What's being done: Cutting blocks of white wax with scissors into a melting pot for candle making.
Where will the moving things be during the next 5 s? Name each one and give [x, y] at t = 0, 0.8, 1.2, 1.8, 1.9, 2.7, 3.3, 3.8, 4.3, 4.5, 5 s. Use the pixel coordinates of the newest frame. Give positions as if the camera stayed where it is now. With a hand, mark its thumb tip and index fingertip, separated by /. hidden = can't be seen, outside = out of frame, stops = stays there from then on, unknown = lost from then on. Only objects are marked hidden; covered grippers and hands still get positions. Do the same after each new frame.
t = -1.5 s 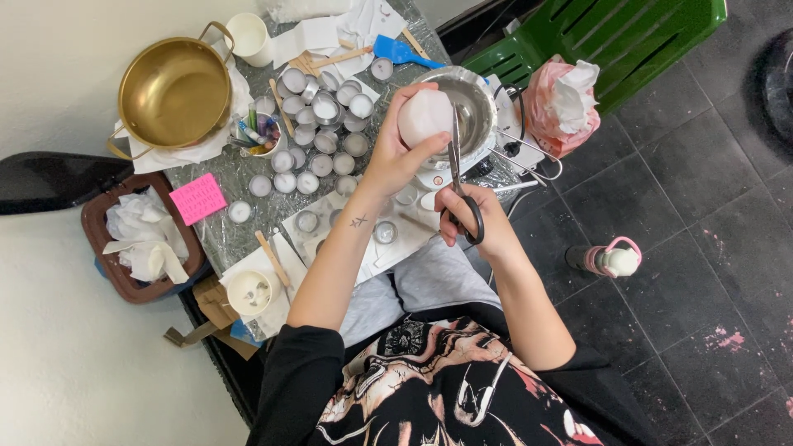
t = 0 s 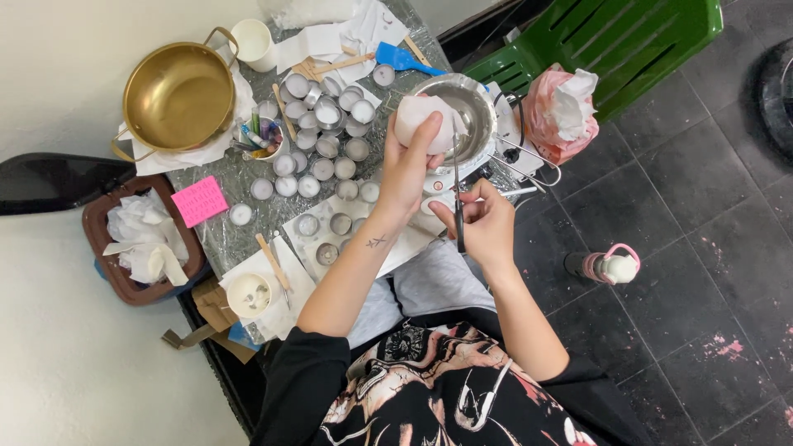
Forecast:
white wax block: [424, 123] [403, 121] [417, 121] [425, 126] [419, 124] [417, 133] [418, 136] [423, 139] [424, 141] [419, 142] [335, 186]
black-handled scissors: [457, 188] [444, 186] [454, 180] [454, 172] [449, 170] [468, 156] [465, 157] [470, 155] [465, 157] [467, 158] [480, 203]
left hand: [432, 119]/[426, 100] [414, 118]/[399, 98] [417, 117]/[418, 103] [417, 115]/[427, 114] [413, 113]/[426, 113] [400, 116]/[428, 126] [402, 120]/[433, 126] [407, 126]/[432, 134] [410, 124]/[438, 133] [405, 126]/[433, 135] [367, 201]/[324, 161]
right hand: [434, 206]/[466, 206] [424, 209]/[457, 202] [429, 202]/[462, 188] [443, 179]/[445, 192] [438, 180]/[445, 195] [502, 147]/[452, 177] [503, 148]/[446, 176] [510, 146]/[458, 178] [505, 146]/[448, 176] [507, 148]/[449, 176] [475, 240]/[507, 192]

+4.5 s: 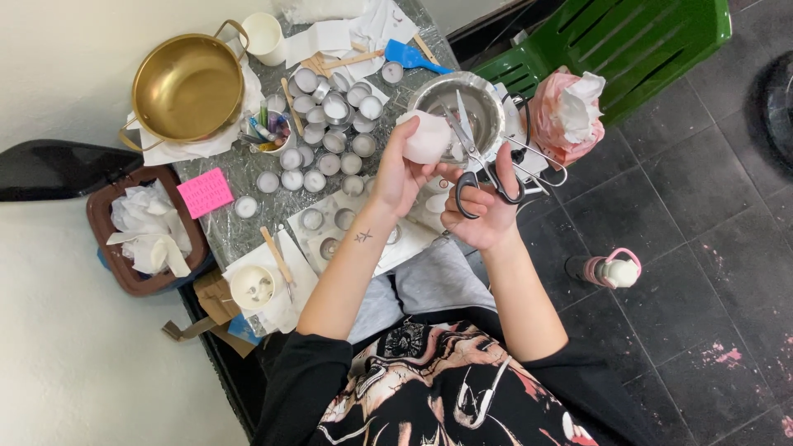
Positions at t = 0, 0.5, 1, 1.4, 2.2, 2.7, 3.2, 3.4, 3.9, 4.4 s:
white wax block: [425, 138] [340, 179] [229, 247] [231, 236] [227, 229] [220, 230] stops
black-handled scissors: [473, 154] [486, 200] [331, 222] [286, 217] [271, 197] [262, 200] stops
long white plastic spoon: [472, 198] [472, 198] [472, 198] [472, 198] [472, 198] [472, 198] [472, 198] [478, 194] [478, 211] [490, 205]
left hand: [411, 121]/[438, 132] [372, 196]/[329, 155] [263, 255]/[213, 231] [258, 249]/[223, 230] [265, 235]/[225, 218] [313, 273]/[307, 262] [325, 264]/[317, 251] [356, 267]/[352, 256] [406, 241]/[404, 228] [392, 249]/[388, 236]
right hand: [513, 145]/[455, 172] [479, 237]/[512, 190] [359, 234]/[349, 207] [315, 223]/[306, 200] [300, 211]/[302, 195] [462, 217]/[464, 211] [511, 192]/[522, 171] [520, 193]/[520, 185] [517, 219]/[522, 213] [580, 161]/[585, 159]

